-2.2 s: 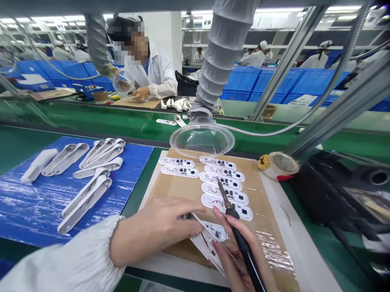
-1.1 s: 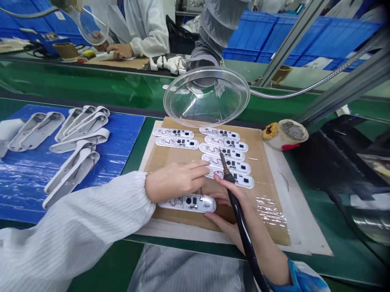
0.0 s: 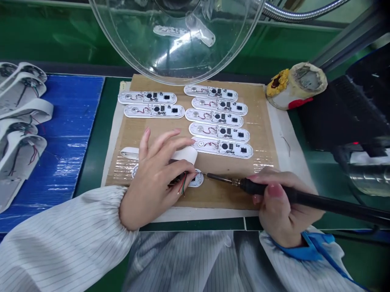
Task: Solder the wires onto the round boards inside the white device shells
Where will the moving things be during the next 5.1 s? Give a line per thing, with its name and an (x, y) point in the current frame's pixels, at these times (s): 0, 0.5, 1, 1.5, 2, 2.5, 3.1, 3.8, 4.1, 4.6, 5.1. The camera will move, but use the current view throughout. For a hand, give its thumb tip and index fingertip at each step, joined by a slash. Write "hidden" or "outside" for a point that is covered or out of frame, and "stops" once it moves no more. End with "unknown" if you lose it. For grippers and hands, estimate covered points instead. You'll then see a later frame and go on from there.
black soldering iron: (286, 195) (281, 195) (279, 196) (280, 197) (247, 192) (223, 189) (223, 189) (285, 196) (278, 199) (281, 204) (279, 199)
left hand: (191, 169)/(193, 176) (192, 171)/(191, 177) (192, 170)/(193, 175) (187, 168)/(192, 176) (186, 169)/(194, 176) (182, 192)/(193, 187) (190, 192)/(191, 190) (186, 179)/(189, 182) (187, 178)/(190, 177) (189, 177)/(191, 178) (187, 178)/(190, 183)
right hand: (267, 181)/(253, 181) (261, 186)/(249, 183) (265, 185)/(252, 183) (260, 187)/(248, 183) unknown

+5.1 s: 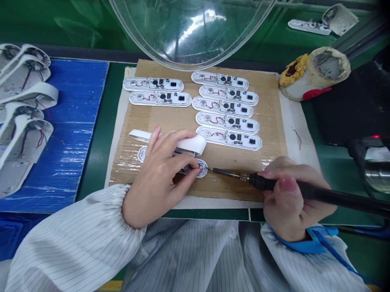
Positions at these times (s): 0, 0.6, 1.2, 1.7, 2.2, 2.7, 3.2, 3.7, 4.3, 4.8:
black soldering iron: (292, 188) (291, 189) (319, 163) (237, 179) (304, 178) (291, 196) (335, 172) (265, 153) (262, 152) (265, 160)
white device shell: (26, 157) (26, 157) (26, 157) (26, 157) (26, 157) (26, 157) (26, 157) (26, 157) (13, 165) (185, 152)
left hand: (194, 166)/(196, 171) (196, 165)/(195, 172) (185, 168)/(196, 167) (196, 168)/(202, 169) (194, 169)/(195, 173) (195, 169)/(195, 175) (192, 162)/(189, 166) outside (36, 128)/(49, 133) (130, 135)/(149, 127)
right hand: (279, 174)/(263, 178) (274, 177)/(262, 179) (278, 156)/(302, 133) (204, 180)/(214, 146) (285, 172)/(291, 153) (274, 181)/(257, 184) (341, 170)/(310, 157) (244, 152)/(244, 132) (243, 157)/(243, 137) (226, 173)/(248, 129)

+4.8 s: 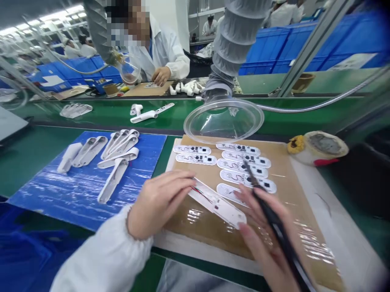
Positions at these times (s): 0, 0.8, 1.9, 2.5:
black soldering iron: (271, 217) (248, 243) (256, 228) (310, 239)
white device shell: (216, 203) (208, 224) (209, 193) (207, 193)
white oval circuit board: (239, 195) (239, 195) (213, 210) (212, 211)
left hand: (188, 188)/(197, 185) (189, 182)/(195, 184) (223, 208)/(228, 213) (223, 208)/(225, 212)
right hand: (245, 224)/(255, 193) (217, 265)/(233, 215) (227, 226)/(237, 194) (295, 227)/(281, 224)

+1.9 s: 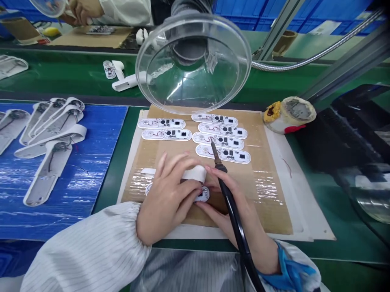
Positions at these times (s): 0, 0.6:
black soldering iron: (230, 203) (282, 209)
right hand: (202, 204)/(212, 171) (269, 198)/(256, 197)

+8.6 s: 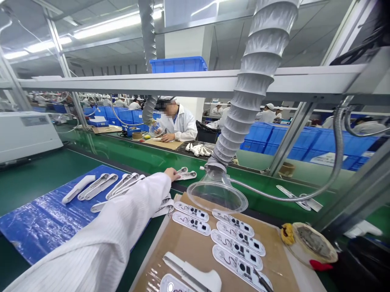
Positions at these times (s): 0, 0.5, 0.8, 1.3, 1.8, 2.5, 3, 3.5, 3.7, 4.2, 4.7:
white oval circuit board: (180, 286) (180, 286) (180, 286) outside (201, 278) (201, 286) (200, 284) (199, 284) (199, 284) (198, 287) (198, 291)
pair of white device shells: (185, 174) (126, 227) (120, 242) stops
left hand: (182, 174)/(181, 172) (109, 241)/(114, 237) (110, 258)/(116, 233) outside outside outside outside outside outside outside outside

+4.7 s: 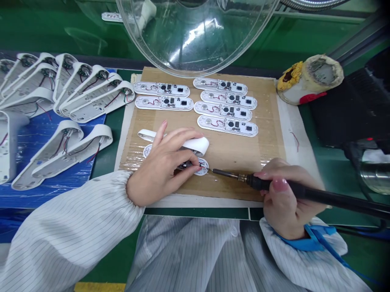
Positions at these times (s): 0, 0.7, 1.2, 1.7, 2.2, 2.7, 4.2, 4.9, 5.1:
black soldering iron: (292, 189) (286, 189) (345, 176) (299, 197) (285, 197) (285, 198) (275, 163) (250, 183) (244, 183)
white device shell: (178, 142) (178, 142) (179, 141) (179, 142) (178, 143) (178, 141) outside stops
white oval circuit board: (181, 162) (181, 163) (181, 161) (179, 162) (178, 162) (178, 162) outside hidden hidden
white oval circuit board: (227, 126) (227, 126) (227, 126) (227, 126) (227, 126) (227, 126) (224, 151) (233, 149) (233, 149)
white device shell: (104, 103) (104, 103) (104, 103) (104, 103) (104, 103) (104, 103) (111, 84) (214, 174) (211, 180)
left hand: (198, 165)/(197, 169) (198, 166)/(197, 171) (198, 165)/(201, 170) (195, 169)/(195, 175) (193, 170)/(192, 175) (193, 168)/(192, 174) (79, 41)/(104, 43) (187, 148)/(203, 147) (198, 155)/(200, 154)
right hand: (271, 176)/(261, 179) (261, 177)/(254, 179) (380, 167)/(329, 168) (286, 183)/(270, 187) (263, 183)/(253, 185) (268, 183)/(258, 184) (250, 152)/(251, 132) (218, 179)/(226, 145) (216, 177)/(222, 148)

